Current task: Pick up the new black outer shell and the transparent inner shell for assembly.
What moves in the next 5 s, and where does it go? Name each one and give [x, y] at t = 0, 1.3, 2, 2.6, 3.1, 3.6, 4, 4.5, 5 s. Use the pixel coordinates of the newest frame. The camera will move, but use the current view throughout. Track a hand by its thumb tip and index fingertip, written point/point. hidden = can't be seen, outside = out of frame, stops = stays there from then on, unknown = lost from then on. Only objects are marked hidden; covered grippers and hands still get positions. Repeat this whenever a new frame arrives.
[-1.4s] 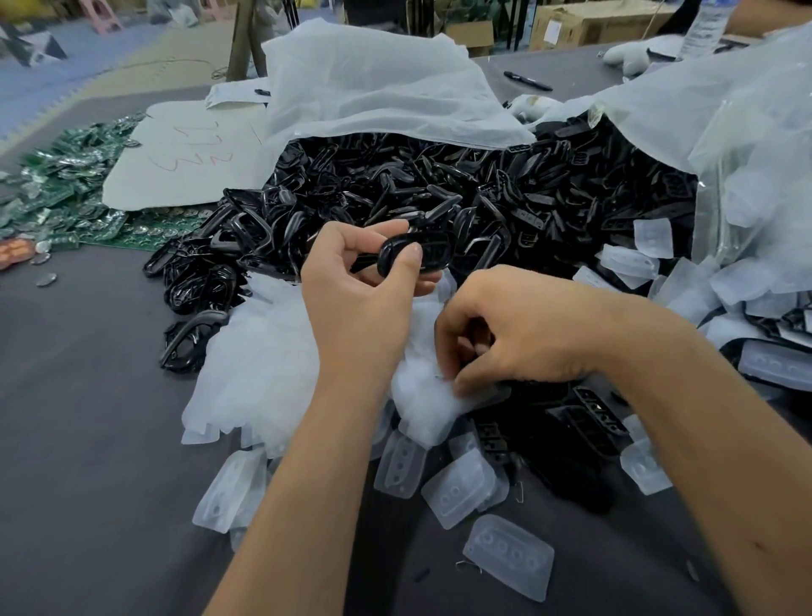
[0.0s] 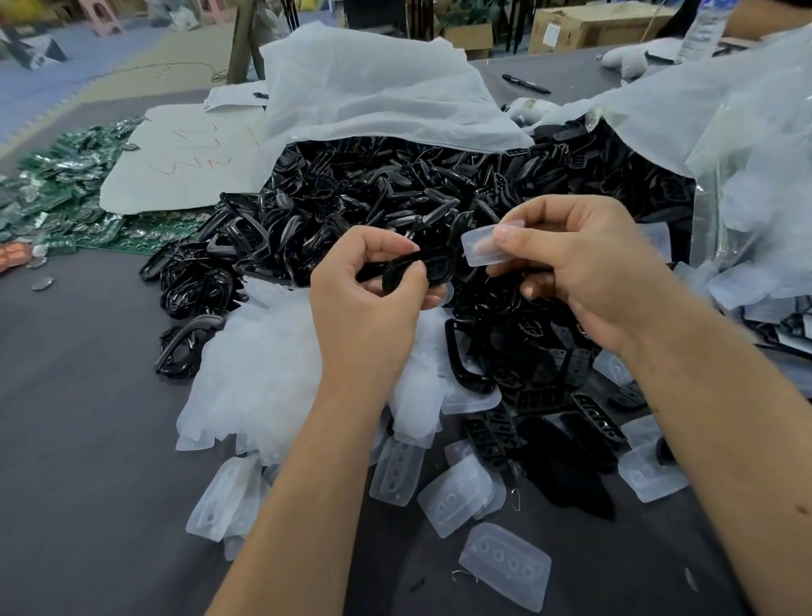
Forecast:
black key fob outer shell: [419, 268] [426, 247] [435, 267] [444, 269] [449, 267] [454, 262] [448, 262] stops
translucent inner shell: [490, 244] [500, 247] [451, 262] [456, 267] [453, 264] [456, 261] [450, 262] stops
left hand: [413, 268]/[409, 257] [412, 250]/[406, 254] [436, 258]/[423, 268] [441, 261]/[431, 270] [411, 246]/[438, 257] [417, 244]/[437, 245] [434, 264]/[434, 259] [421, 271]/[433, 272] [426, 263]/[429, 280]
right hand: [497, 238]/[500, 239] [482, 259]/[485, 223] [459, 251]/[462, 253] [457, 256]/[476, 260] [462, 256]/[483, 257] [459, 257]/[477, 237] [464, 252]/[460, 251] [457, 260]/[459, 251] [459, 250]/[451, 249]

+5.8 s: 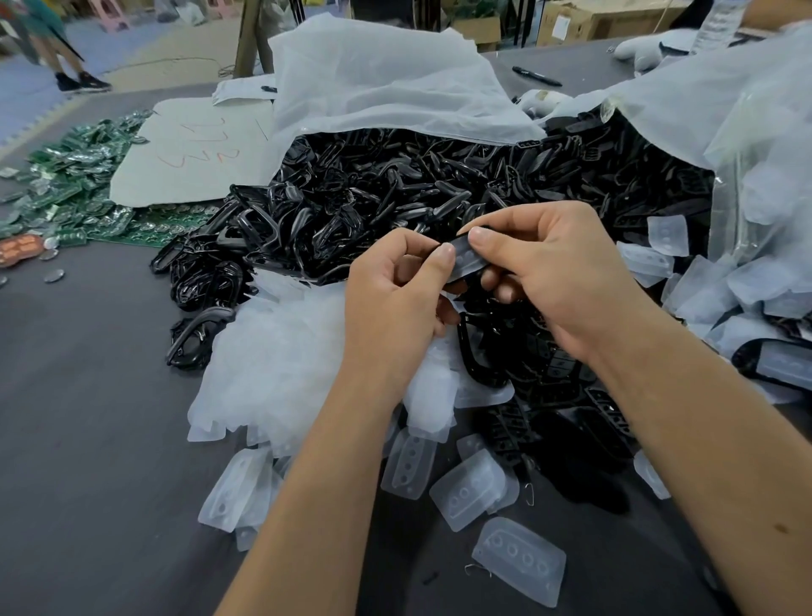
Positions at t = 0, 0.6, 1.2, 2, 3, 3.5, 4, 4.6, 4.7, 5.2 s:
black key fob outer shell: [462, 257] [460, 253] [455, 256] [453, 252] [458, 256] [459, 253] [464, 258] [451, 257] [448, 256] [446, 219]
translucent inner shell: [463, 258] [462, 253] [457, 256] [455, 254] [461, 258] [462, 255] [467, 258] [452, 252] [448, 251] hidden
left hand: [441, 252]/[443, 272] [438, 249]/[438, 270] [428, 262]/[444, 266] [440, 247]/[440, 236] [452, 256]/[439, 266] [447, 250]/[436, 261] [446, 253]/[443, 266] [432, 250]/[431, 262] [429, 229]/[424, 262] [434, 232]/[442, 213]
right hand: [476, 238]/[463, 239] [471, 251]/[458, 237] [476, 240]/[458, 238] [473, 238]/[457, 234] [477, 236]/[469, 239] [483, 229]/[463, 244] [484, 238]/[474, 240] [476, 269]/[461, 247] [473, 266]/[459, 250] [480, 244]/[459, 237]

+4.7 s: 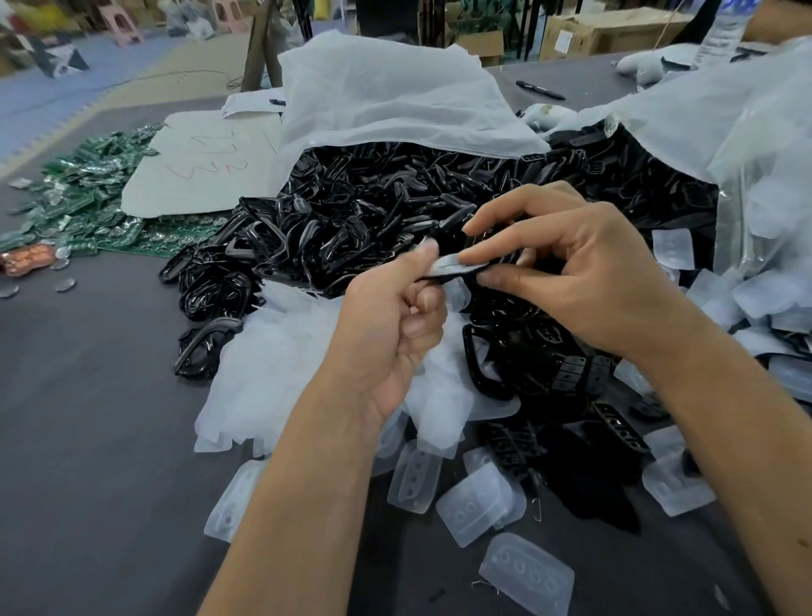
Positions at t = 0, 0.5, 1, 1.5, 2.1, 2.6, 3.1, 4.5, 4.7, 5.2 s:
black key fob outer shell: [454, 269] [453, 233] [467, 256] [473, 252] [476, 277] [472, 277] [472, 278] [470, 284] [471, 288] [461, 290]
translucent inner shell: [454, 264] hidden hidden hidden [479, 277] [473, 278] [472, 279] [472, 285] [473, 288] [458, 286]
left hand: [436, 242]/[431, 275] [440, 245]/[448, 227] [454, 253]/[461, 253] [421, 237]/[458, 275] [457, 282]/[468, 270] [459, 279]/[464, 269] [450, 278]/[461, 264] [456, 284]/[474, 282] [456, 285]/[478, 283] [438, 289]/[461, 294]
right hand: [479, 279]/[465, 263] [486, 257]/[465, 250] [501, 257]/[478, 232] [491, 263]/[482, 246] [498, 256]/[492, 267] [489, 263]/[487, 269] [486, 265]/[488, 269] [491, 267]/[486, 272] [492, 269]/[489, 272] [467, 301]/[463, 290]

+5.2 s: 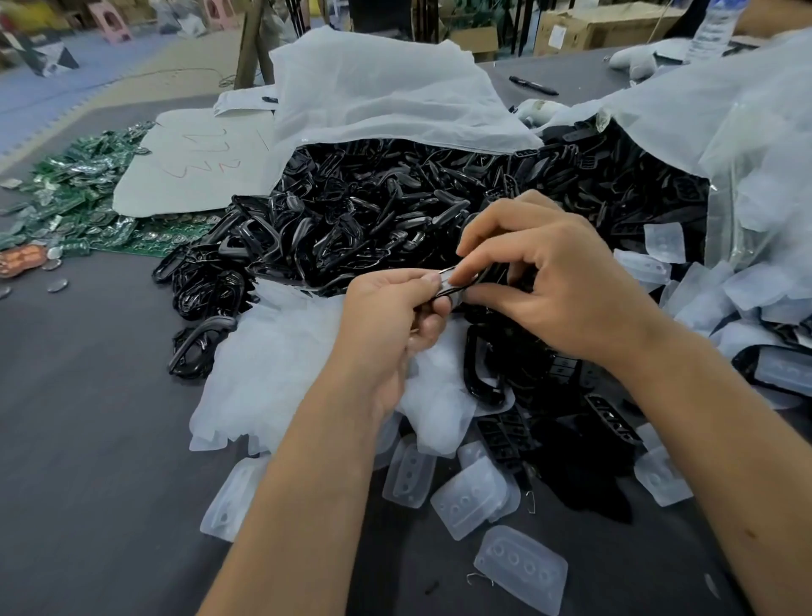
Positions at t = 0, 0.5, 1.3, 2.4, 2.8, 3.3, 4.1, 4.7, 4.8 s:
black key fob outer shell: [454, 286] [449, 244] [435, 246] [460, 268] [465, 270] [464, 276] [499, 269] [476, 287] [477, 287]
translucent inner shell: [452, 282] hidden hidden [462, 266] [467, 270] [464, 277] [499, 269] [476, 287] [477, 287]
left hand: [432, 286]/[454, 290] [426, 240]/[446, 244] [410, 239]/[434, 246] [446, 274]/[447, 263] [447, 274]/[455, 263] [455, 270]/[451, 275] [448, 279]/[448, 272] [470, 297]/[458, 285] [468, 296]/[457, 280]
right hand: [461, 297]/[457, 286] [471, 257]/[456, 250] [470, 268]/[456, 253] [514, 236]/[492, 242] [483, 251]/[486, 268] [479, 259]/[482, 276] [516, 259]/[522, 261] [494, 275]/[495, 265] [494, 275]/[493, 266]

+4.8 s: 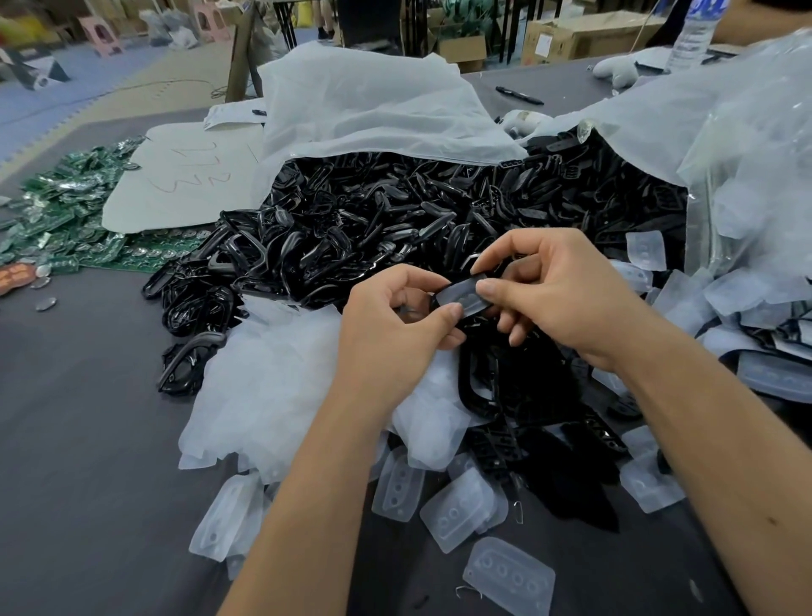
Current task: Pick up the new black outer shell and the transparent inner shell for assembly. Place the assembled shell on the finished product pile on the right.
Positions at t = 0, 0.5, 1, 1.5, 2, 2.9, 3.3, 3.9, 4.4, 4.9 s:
black key fob outer shell: [463, 298] [460, 305] [459, 305] [582, 288] outside hidden hidden hidden hidden hidden
translucent inner shell: [463, 298] [460, 305] [459, 305] [582, 288] outside hidden hidden hidden hidden hidden
black key fob outer shell: hidden hidden hidden hidden hidden hidden [470, 311] [432, 279] stops
black button insert: hidden hidden hidden hidden hidden hidden hidden [488, 259] [463, 265] [459, 271]
left hand: [455, 308]/[444, 292] [449, 312]/[446, 301] [441, 294]/[442, 294] [559, 267]/[532, 269] outside [426, 288]/[433, 270] [484, 322]/[473, 307] [428, 277]/[437, 257] [412, 268]/[423, 264] [412, 270]/[408, 271]
right hand: [480, 286]/[478, 277] [468, 291]/[476, 302] [472, 284]/[472, 297] [572, 313]/[576, 267] outside [476, 309]/[461, 294] [511, 359]/[496, 315] [498, 248]/[491, 264] [479, 272]/[474, 262] [466, 276]/[476, 267]

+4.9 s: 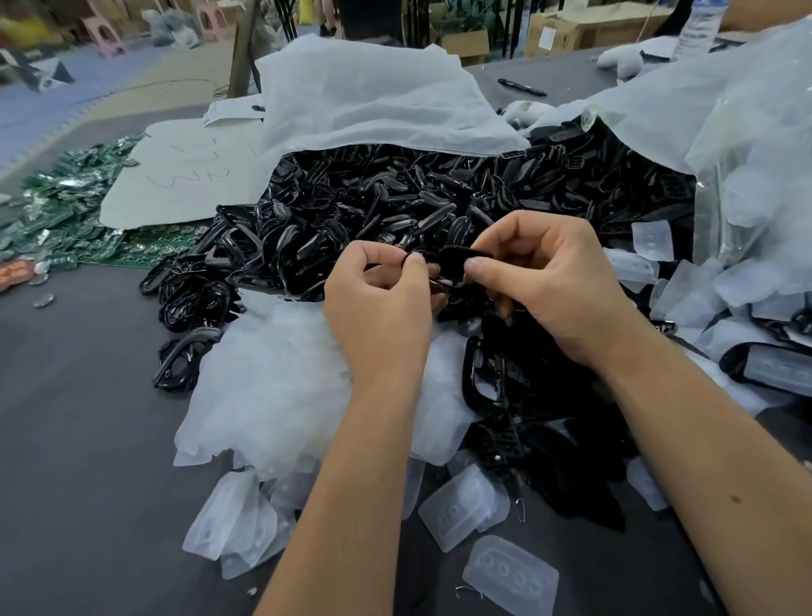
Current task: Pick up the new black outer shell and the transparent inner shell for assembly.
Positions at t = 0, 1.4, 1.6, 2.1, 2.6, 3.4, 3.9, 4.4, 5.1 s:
black key fob outer shell: [429, 269] [440, 254] [440, 253] [454, 255] [458, 270] [418, 259] [424, 263] [434, 277] [435, 279]
black button insert: [459, 263] [456, 249] [452, 251] [457, 256] [461, 271] [423, 259] [429, 263] [440, 277] [440, 278]
translucent inner shell: hidden hidden hidden hidden hidden hidden [463, 306] [496, 277] [483, 268]
left hand: [411, 262]/[407, 263] [416, 267]/[418, 259] [417, 270]/[417, 261] [449, 265]/[427, 270] [457, 277]/[462, 267] [411, 267]/[422, 251] [416, 269]/[428, 254] [428, 280]/[440, 269] [433, 282]/[445, 264]
right hand: [466, 268]/[477, 259] [473, 244]/[475, 238] [470, 246]/[469, 242] [469, 261]/[472, 254] [471, 272]/[473, 265] [440, 376]/[455, 348] [466, 287]/[462, 298] [496, 266]/[515, 280] [489, 270]/[489, 267]

